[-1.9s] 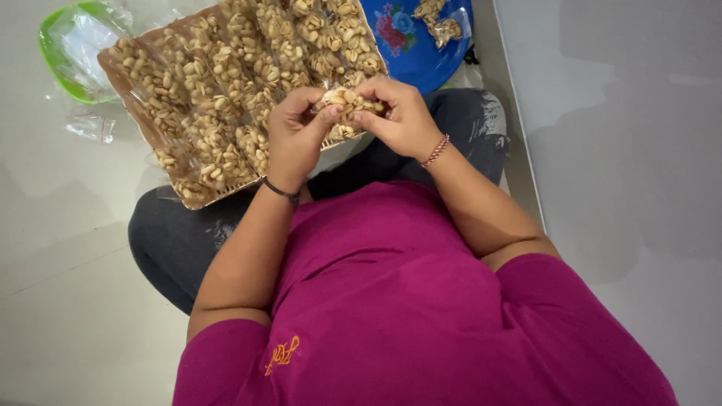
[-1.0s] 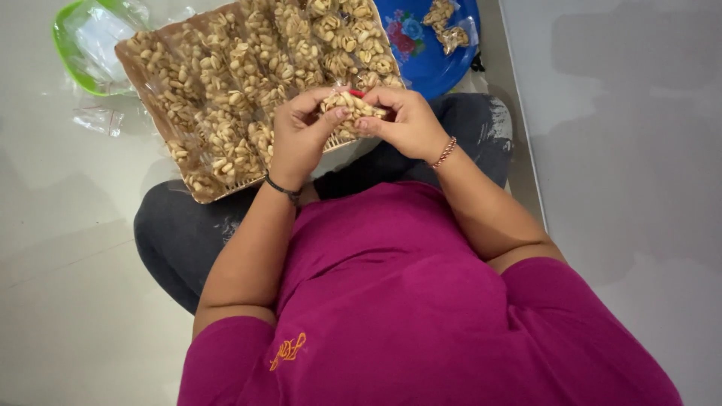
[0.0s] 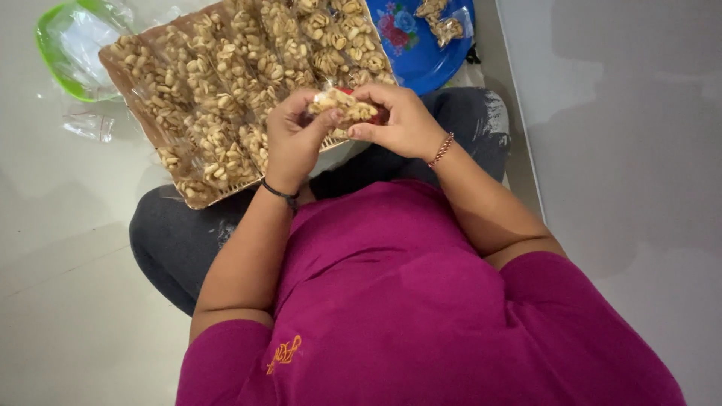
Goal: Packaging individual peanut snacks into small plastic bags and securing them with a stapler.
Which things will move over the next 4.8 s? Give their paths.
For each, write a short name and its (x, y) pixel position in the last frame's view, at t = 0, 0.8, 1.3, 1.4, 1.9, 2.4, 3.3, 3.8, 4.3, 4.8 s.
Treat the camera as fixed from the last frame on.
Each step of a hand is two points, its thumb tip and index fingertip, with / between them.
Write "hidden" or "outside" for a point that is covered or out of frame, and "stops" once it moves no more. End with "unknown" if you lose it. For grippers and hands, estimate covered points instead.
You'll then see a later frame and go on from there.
small clear bag of peanuts: (343, 106) (343, 119) (439, 0) outside (418, 5) (415, 5) outside outside outside hidden
left hand: (344, 112)/(335, 103) (337, 126)/(339, 81) (303, 109)/(298, 77) (300, 111)/(295, 81) (300, 107)/(300, 82) (304, 105)/(303, 78) (305, 106)/(303, 79) (300, 112)/(297, 86) (298, 103)/(295, 77) (250, 85)/(241, 53)
right hand: (347, 136)/(351, 110) (361, 125)/(353, 114) outside outside (426, 2)/(431, 6) (426, 35)/(443, 11) (419, 17)/(424, 11) (422, 3)/outside (413, 4)/outside outside

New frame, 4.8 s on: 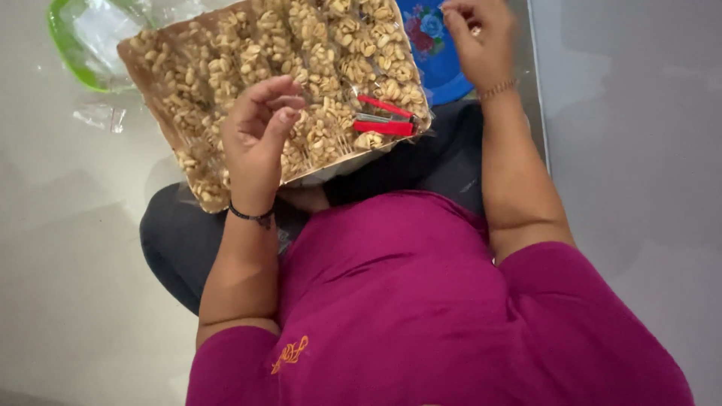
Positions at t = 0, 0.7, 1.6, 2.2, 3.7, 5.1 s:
small clear bag of peanuts: (371, 141) (371, 141) (357, 129) (363, 129) (362, 147) (407, 174)
left hand: (294, 113)/(286, 82) (300, 128)/(292, 98) (348, 141)/(342, 110) (352, 140)/(347, 125) (354, 133)/(356, 129) (408, 156)/(412, 144)
right hand: (449, 16)/(446, 10) (377, 127)/(363, 123) (382, 119)/(370, 105) (380, 134)/(377, 131) (375, 128)/(375, 115) (422, 150)/(421, 137)

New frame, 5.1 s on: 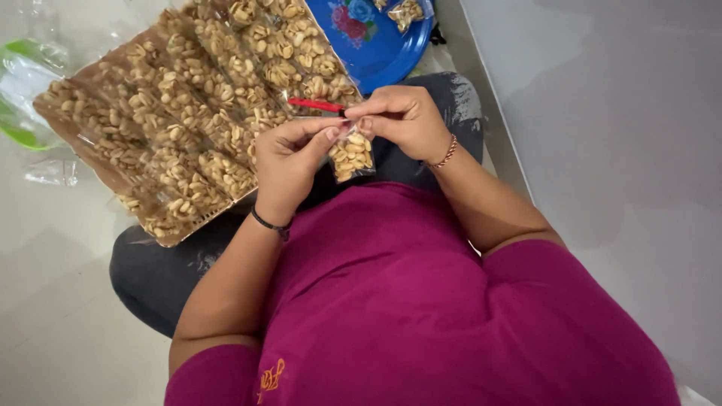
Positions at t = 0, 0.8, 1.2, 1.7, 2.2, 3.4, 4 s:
small clear bag of peanuts: (352, 152) (357, 159) (356, 161) (355, 162) (347, 157) (336, 148) (268, 135)
left hand: (341, 132)/(342, 120) (342, 137)/(343, 126) (339, 142)/(339, 140) (344, 150)/(335, 142) (341, 138)/(330, 145) (341, 134)/(342, 129) (270, 118)/(274, 115)
right hand: (358, 125)/(353, 112) (364, 131)/(361, 127) (367, 133)/(363, 136) (370, 130)/(363, 143) (370, 122)/(356, 121) (349, 135)/(355, 139) (321, 119)/(319, 91)

